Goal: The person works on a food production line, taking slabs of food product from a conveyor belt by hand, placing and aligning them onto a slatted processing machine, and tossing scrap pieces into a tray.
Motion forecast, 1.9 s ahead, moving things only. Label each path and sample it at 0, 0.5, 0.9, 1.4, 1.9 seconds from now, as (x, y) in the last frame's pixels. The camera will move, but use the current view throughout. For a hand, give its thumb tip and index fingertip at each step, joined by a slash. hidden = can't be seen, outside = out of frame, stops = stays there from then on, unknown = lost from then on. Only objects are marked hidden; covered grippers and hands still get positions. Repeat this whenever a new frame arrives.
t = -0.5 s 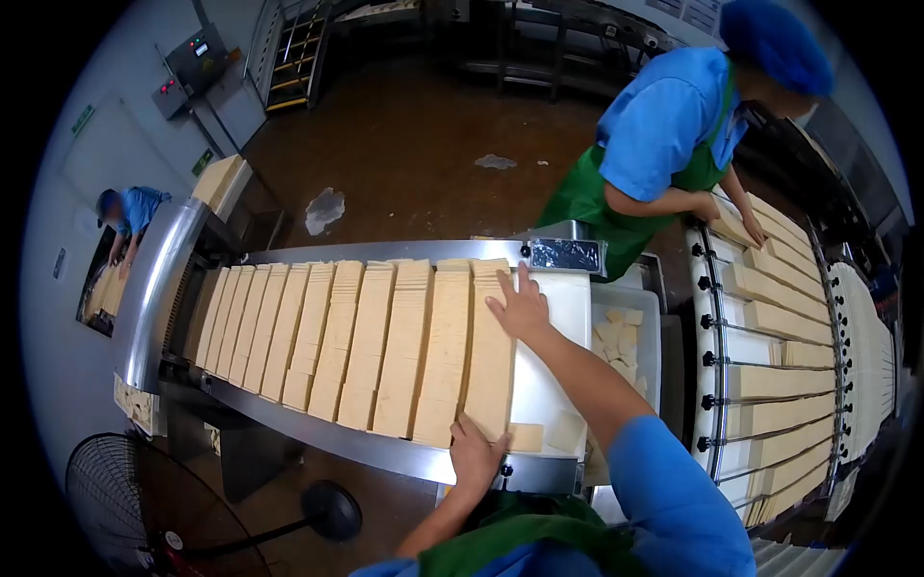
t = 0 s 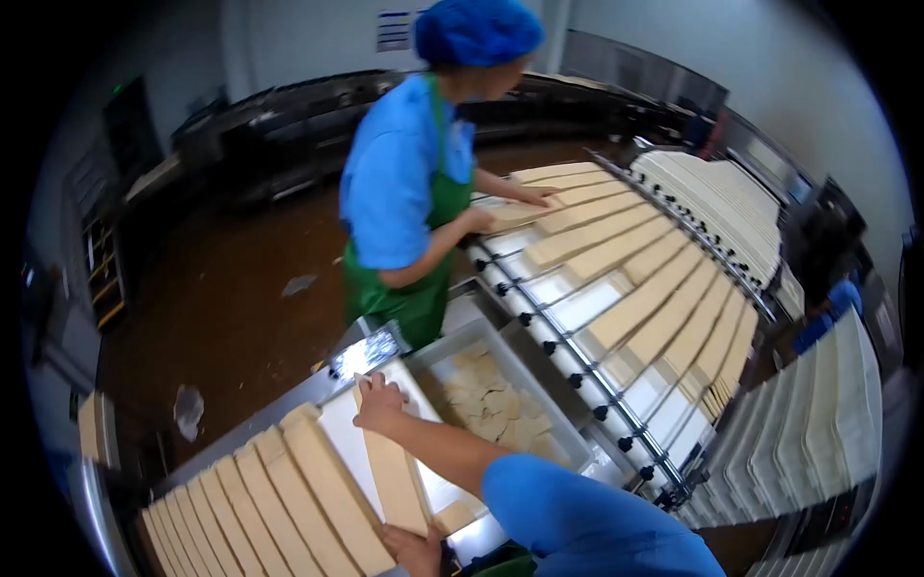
long beige wafer slab stack: (393, 464) (493, 394) (562, 317) (577, 305) (621, 281)
left hand: (440, 523)/(400, 525) (466, 469)/(425, 450) (537, 355)/(521, 320) (549, 336)/(546, 309) (558, 323)/(559, 305)
right hand: (358, 423)/(367, 386) (508, 351)/(538, 331) (598, 286)/(607, 291) (611, 276)/(619, 281) (573, 301)/(576, 281)

